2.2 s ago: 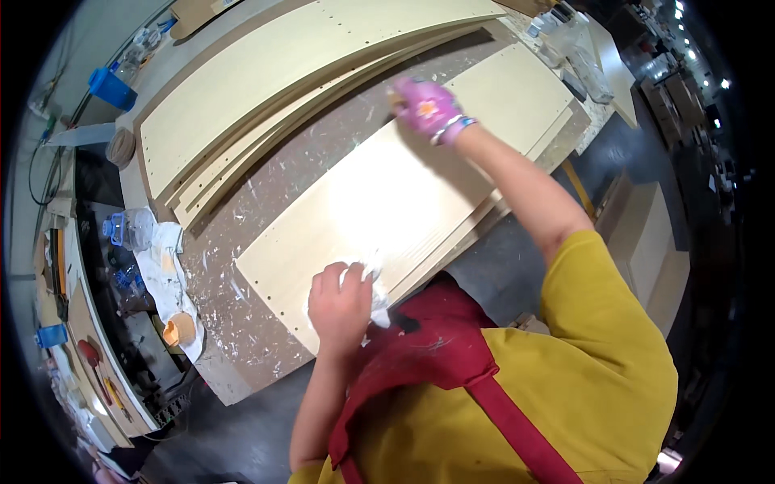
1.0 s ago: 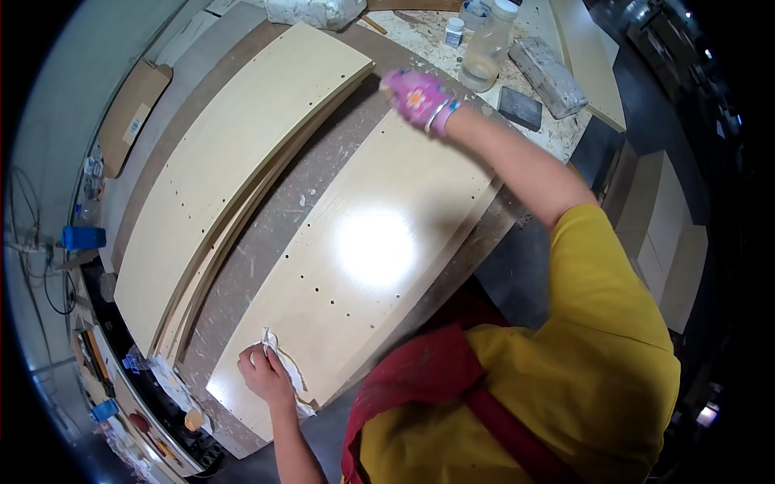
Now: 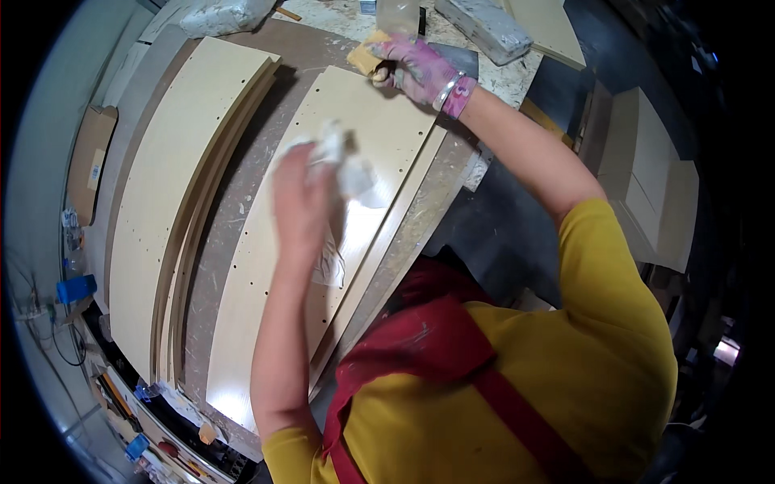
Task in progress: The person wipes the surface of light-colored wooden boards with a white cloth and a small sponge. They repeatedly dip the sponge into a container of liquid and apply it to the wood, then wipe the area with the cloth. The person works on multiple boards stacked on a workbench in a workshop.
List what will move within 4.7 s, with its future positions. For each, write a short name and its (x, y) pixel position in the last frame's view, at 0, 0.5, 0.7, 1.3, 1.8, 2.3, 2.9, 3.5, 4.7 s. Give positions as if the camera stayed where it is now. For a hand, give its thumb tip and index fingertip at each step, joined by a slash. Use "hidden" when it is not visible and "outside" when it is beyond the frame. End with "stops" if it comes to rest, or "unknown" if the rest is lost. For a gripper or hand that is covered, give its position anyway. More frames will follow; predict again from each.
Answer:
white cloth: (343, 175) (304, 336) (287, 401) (263, 388) (269, 416) (270, 427) (219, 419) (188, 379) (292, 108)
small yellow sponge: (368, 53) (384, 83) (387, 77) (340, 145) (341, 142) (347, 139) (347, 142) (346, 149) (504, 148)
left hand: (326, 167)/(313, 150) (337, 331)/(321, 303) (304, 406)/(281, 390) (255, 367)/(247, 365) (269, 406)/(262, 399) (276, 407)/(267, 405) (200, 402)/(201, 404) (170, 378)/(169, 374) (271, 106)/(269, 97)
right hand: (372, 46)/(364, 48) (381, 76)/(376, 66) (385, 70)/(381, 62) (335, 140)/(333, 132) (339, 137)/(335, 128) (344, 134)/(341, 125) (345, 137)/(341, 126) (341, 144)/(339, 131) (517, 144)/(503, 133)

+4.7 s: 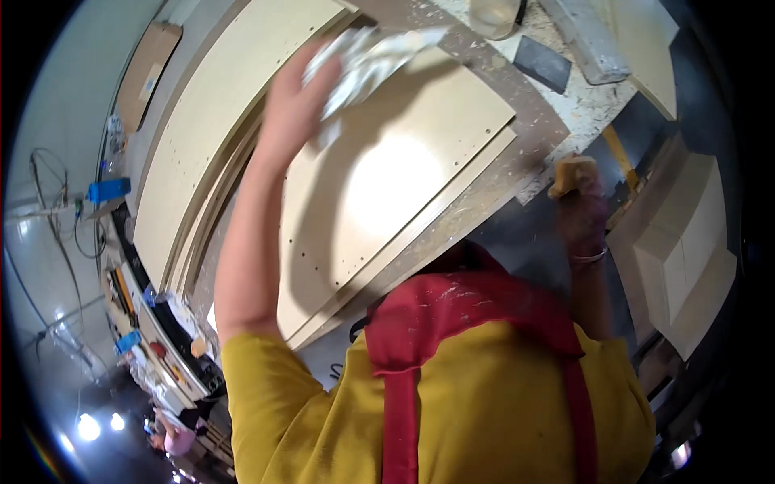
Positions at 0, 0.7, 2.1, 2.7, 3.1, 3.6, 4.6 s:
white cloth: (361, 67) (388, 153) (326, 337) (353, 256) (297, 363) (296, 325) (257, 361)
small yellow sponge: (570, 174) (502, 112) (495, 63) (453, 85) (516, 68) (522, 71) (587, 97)
left hand: (337, 60)/(339, 49) (408, 185)/(410, 173) (326, 337)/(310, 325) (410, 224)/(395, 209) (302, 359)/(283, 344) (333, 302)/(294, 284) (280, 346)/(272, 323)
right hand: (584, 175)/(574, 158) (511, 107)/(495, 94) (499, 59)/(489, 47) (447, 83)/(451, 65) (518, 63)/(512, 55) (527, 77)/(515, 65) (614, 94)/(588, 80)

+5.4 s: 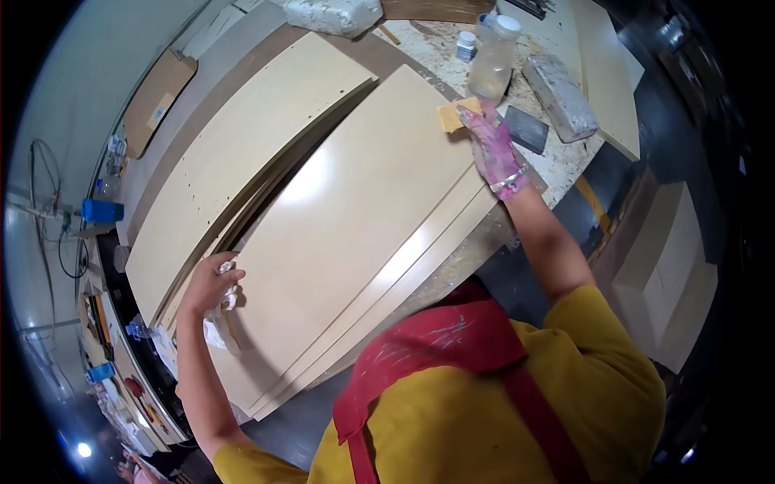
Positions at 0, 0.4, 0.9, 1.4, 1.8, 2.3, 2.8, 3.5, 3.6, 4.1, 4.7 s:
white cloth: (224, 309) (228, 315) (240, 310) (237, 314) (224, 340) (59, 293) (82, 231) (193, 269) (198, 259) (316, 231) (315, 231)
small yellow sponge: (457, 115) (484, 107) (487, 114) (493, 122) (513, 137) (428, 1) (445, 3) (477, 125) (491, 128) (421, 95) (422, 92)
light wooden board with drilled holes: (339, 236) (353, 241) (359, 241) (348, 228) (353, 242) (202, 119) (185, 133) (229, 163) (228, 152) (237, 145) (237, 145)
left hand: (243, 275)/(235, 258) (250, 279)/(243, 266) (256, 281)/(253, 266) (255, 281)/(252, 276) (237, 328)/(220, 319) (50, 254)/(43, 236) (90, 216)/(79, 206) (201, 252)/(186, 245) (198, 241)/(182, 231) (359, 209)/(345, 189) (359, 209)/(345, 190)
right hand: (461, 108)/(457, 98) (487, 103)/(483, 92) (493, 110)/(490, 100) (504, 119)/(494, 110) (527, 138)/(509, 115) outside (469, 2)/outside (497, 122)/(478, 103) (500, 125)/(489, 112) (416, 98)/(424, 85) (420, 94)/(424, 86)

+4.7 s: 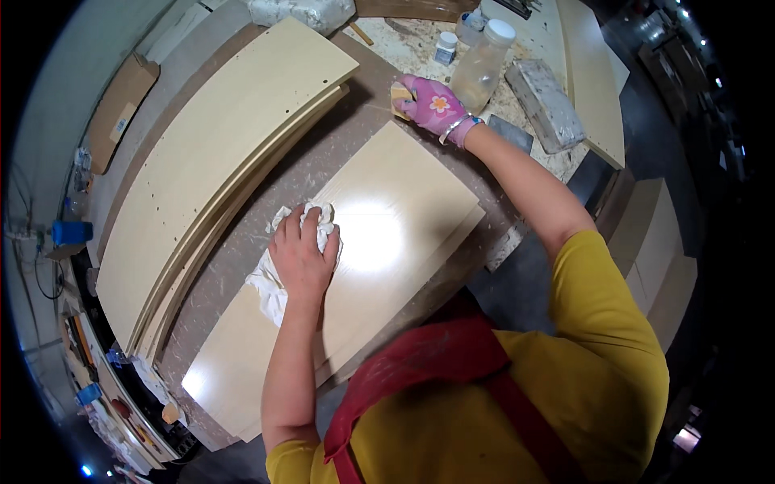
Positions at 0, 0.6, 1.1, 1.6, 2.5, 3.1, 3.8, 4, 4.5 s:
white cloth: (286, 258) (286, 259) (288, 259) (289, 259) (292, 259) (289, 262) (222, 353) (222, 357) (223, 376)
small yellow sponge: (400, 99) (404, 111) (489, 179) (465, 175) (486, 200) (425, 267) (363, 324) (281, 396) (273, 379)
left hand: (331, 232)/(316, 211) (329, 229)/(314, 210) (326, 228)/(312, 208) (324, 225)/(310, 207) (323, 224)/(309, 205) (324, 224)/(312, 205) (211, 331)/(201, 319) (215, 329)/(204, 318) (252, 353)/(217, 332)
right hand: (397, 102)/(402, 92) (398, 115)/(403, 98) (484, 178)/(486, 154) (459, 181)/(464, 161) (486, 203)/(491, 192) (421, 277)/(420, 258) (363, 332)/(363, 316) (292, 408)/(279, 397) (270, 373)/(256, 363)

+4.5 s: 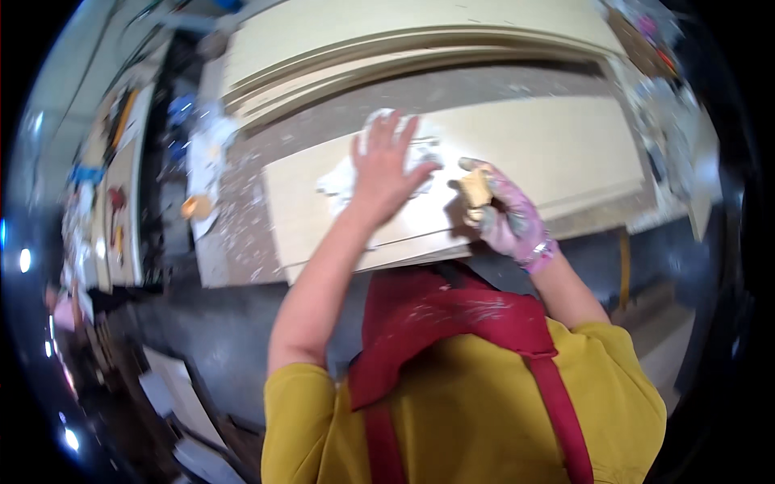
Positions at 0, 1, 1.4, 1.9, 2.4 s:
white cloth: (378, 166) (354, 153) stops
small yellow sponge: (475, 190) (219, 186) (189, 194) (195, 194) (199, 184)
left hand: (428, 167)/(412, 120) (180, 210)/(178, 210) (173, 207)/(176, 210) (168, 212)/(172, 213) (168, 212)/(166, 210)
right hand: (490, 176)/(465, 164) (210, 182)/(219, 178) (190, 199)/(189, 187) (196, 198)/(194, 183) (192, 182)/(199, 174)

